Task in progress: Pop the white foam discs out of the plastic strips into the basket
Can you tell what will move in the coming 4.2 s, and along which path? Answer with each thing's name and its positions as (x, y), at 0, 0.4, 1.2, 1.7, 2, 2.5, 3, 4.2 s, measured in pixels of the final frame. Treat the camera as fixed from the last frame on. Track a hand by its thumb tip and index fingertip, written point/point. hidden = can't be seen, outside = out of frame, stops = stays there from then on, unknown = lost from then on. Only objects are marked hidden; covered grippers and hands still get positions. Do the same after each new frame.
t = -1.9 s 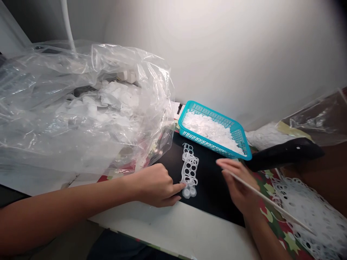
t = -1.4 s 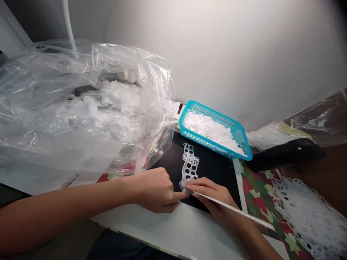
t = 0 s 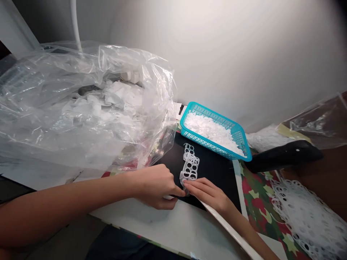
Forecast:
thin white stick tool: (232, 232) (256, 215) (237, 218) (236, 203) (237, 227) (238, 221) (242, 222) (235, 226)
left hand: (171, 196)/(182, 197) (171, 195)/(183, 197) (171, 195)/(182, 196) (175, 203)/(189, 189) (175, 203)/(186, 190) (174, 201)/(188, 191) (175, 203)/(190, 190) (176, 211)/(186, 196)
right hand: (195, 197)/(184, 185) (215, 179)/(206, 170) (200, 194)/(190, 186) (201, 191)/(191, 186) (198, 193)/(188, 187) (206, 184)/(198, 173) (206, 198)/(195, 191) (199, 200)/(190, 193)

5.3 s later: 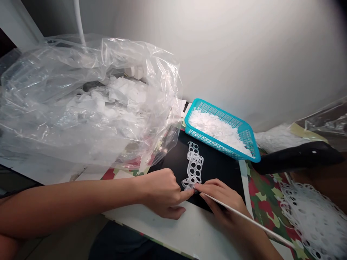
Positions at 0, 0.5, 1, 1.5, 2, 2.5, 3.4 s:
thin white stick tool: (247, 219) (246, 219) (232, 229) (260, 230) (241, 222) (239, 224) (225, 236)
left hand: (182, 209)/(192, 191) (181, 210)/(189, 193) (176, 207)/(188, 195) (178, 208)/(193, 193) (180, 205)/(179, 194) (177, 205)/(177, 196) (174, 202)/(177, 198)
right hand: (207, 195)/(195, 189) (205, 196)/(194, 191) (207, 192)/(197, 181) (217, 198)/(206, 191) (201, 197)/(190, 193) (199, 198)/(189, 194) (205, 196)/(193, 181)

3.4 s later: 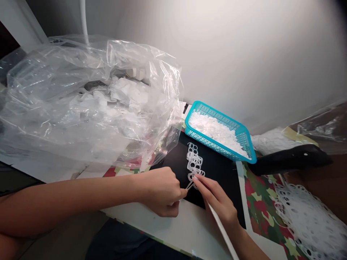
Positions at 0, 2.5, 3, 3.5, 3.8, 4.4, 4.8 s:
thin white stick tool: (223, 233) hidden hidden outside outside (287, 259) (285, 259)
wide plastic strip of white foam discs: hidden hidden (127, 19) hidden hidden (218, 223) (219, 229)
left hand: (174, 200)/(177, 196) (122, 101)/(120, 94) (136, 42)/(136, 26) unknown

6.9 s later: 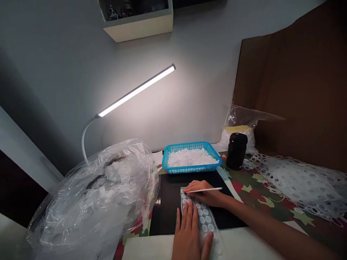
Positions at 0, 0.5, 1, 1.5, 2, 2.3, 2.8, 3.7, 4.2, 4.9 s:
thin white stick tool: (204, 190) (205, 196) (203, 186) (204, 195) (209, 190) (208, 190) (209, 189) (216, 192) (215, 189) (213, 194)
wide plastic strip of white foam discs: (204, 222) (207, 232) stops
left hand: (208, 230)/(197, 205) (209, 234)/(198, 205) (211, 233)/(198, 206) (205, 219)/(189, 199) (205, 220)/(190, 199) (207, 222)/(196, 199) unknown
right hand: (189, 194)/(183, 194) (189, 188)/(181, 186) (188, 189)/(183, 190) (189, 193)/(181, 191) (194, 186)/(186, 184) (193, 192)/(186, 191) (193, 193)/(187, 193) (200, 188)/(192, 188) (200, 192)/(194, 194) (199, 193)/(193, 193)

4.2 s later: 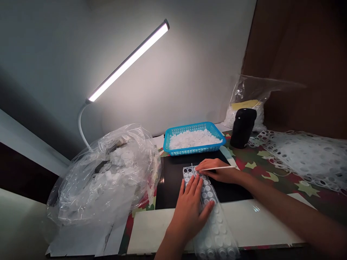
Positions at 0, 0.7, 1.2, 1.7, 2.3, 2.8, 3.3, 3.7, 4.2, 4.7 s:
thin white stick tool: (216, 168) (215, 172) (213, 176) (226, 162) (221, 166) (216, 177) (232, 156) (234, 156) (207, 172) (209, 186)
right hand: (201, 172)/(196, 174) (200, 172)/(194, 173) (200, 172)/(192, 168) (206, 159)/(198, 158) (205, 170)/(199, 170) (207, 168)/(197, 165) (215, 145)/(208, 141) (211, 149)/(204, 146) (190, 177)/(186, 179) (191, 180)/(184, 181)

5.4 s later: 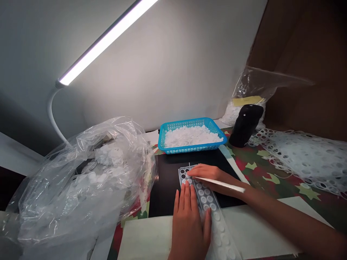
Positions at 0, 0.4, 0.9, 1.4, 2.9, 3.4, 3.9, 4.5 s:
thin white stick tool: (219, 183) (218, 187) (216, 181) (217, 183) (208, 185) (205, 183) (216, 183) (210, 184)
left hand: (207, 208)/(195, 187) (206, 208)/(195, 187) (208, 208)/(195, 187) (211, 212)/(195, 187) (105, 148)/(103, 145) (125, 159)/(121, 155) (120, 148)/(115, 145) unknown
right hand: (197, 179)/(186, 176) (197, 182)/(186, 178) (196, 182)/(187, 181) (197, 184)/(188, 182) (193, 188)/(187, 184) (194, 186)/(187, 183) (194, 184)/(187, 183) (192, 182)/(186, 181)

